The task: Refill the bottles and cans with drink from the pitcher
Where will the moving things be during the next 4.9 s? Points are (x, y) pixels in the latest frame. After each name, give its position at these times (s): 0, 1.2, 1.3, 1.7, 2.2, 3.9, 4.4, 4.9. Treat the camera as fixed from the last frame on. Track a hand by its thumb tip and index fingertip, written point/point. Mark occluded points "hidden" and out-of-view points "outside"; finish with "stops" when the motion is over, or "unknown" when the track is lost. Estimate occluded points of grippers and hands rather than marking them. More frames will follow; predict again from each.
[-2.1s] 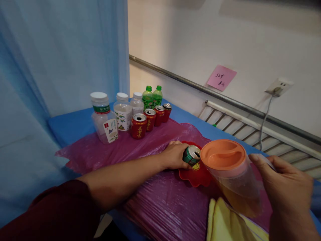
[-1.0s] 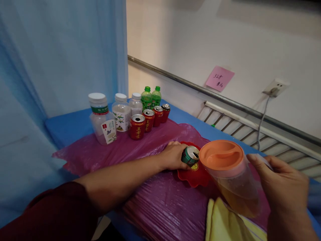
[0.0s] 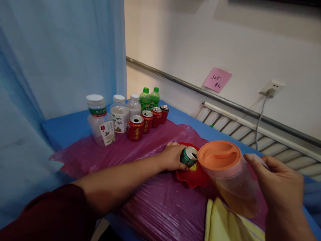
clear pitcher with orange lid: (229, 177) (228, 177) (228, 177) (228, 177) (228, 177) (229, 174) (231, 163) hidden
left hand: (190, 172)/(189, 154) (190, 172)/(189, 155) (190, 172)/(189, 155) (190, 172)/(189, 155) (190, 172)/(189, 155) (191, 171)/(191, 152) (188, 169)/(190, 149) (187, 167)/(191, 150)
right hand: (245, 155)/(258, 172) (244, 155)/(257, 172) (243, 155)/(255, 171) (244, 156)/(255, 171) (243, 155)/(256, 172) (250, 153)/(261, 171) (271, 151)/(268, 163) unknown

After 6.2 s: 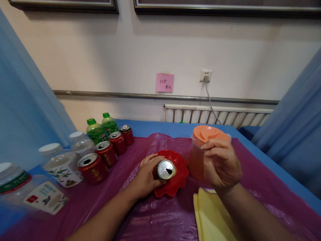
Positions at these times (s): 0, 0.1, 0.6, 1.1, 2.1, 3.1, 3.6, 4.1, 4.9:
green drink can: (165, 171) (165, 170) (163, 165) (165, 164) (239, 135) (237, 141) stops
red can with gold lettering: (93, 169) (93, 169) (93, 169) (93, 169) (93, 169) (93, 169) (86, 176) (143, 144) (162, 166)
left hand: (164, 182)/(166, 160) (164, 182)/(166, 161) (166, 177)/(161, 157) (167, 179)/(163, 156) (161, 168)/(160, 155) (162, 175)/(164, 163) (157, 171)/(164, 164) (159, 168)/(160, 162) (165, 176)/(161, 157)
right hand: (206, 155)/(206, 157) (202, 159)/(200, 159) (172, 166)/(172, 152) (162, 172)/(167, 148) (234, 133)/(246, 129) (159, 212)/(149, 193) (76, 183)/(77, 163) (144, 154)/(140, 134) (162, 174)/(155, 150)

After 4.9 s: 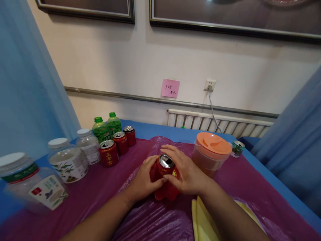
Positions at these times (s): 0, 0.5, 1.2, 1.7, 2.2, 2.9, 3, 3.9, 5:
clear pitcher with orange lid: (210, 155) (210, 155) (207, 157) (198, 135) (197, 147) hidden hidden (195, 160) (192, 161)
right hand: (166, 175)/(161, 151) (232, 135)/(228, 137) (226, 137)/(221, 144) (225, 115)/(222, 129) (214, 123)/(218, 135) unknown

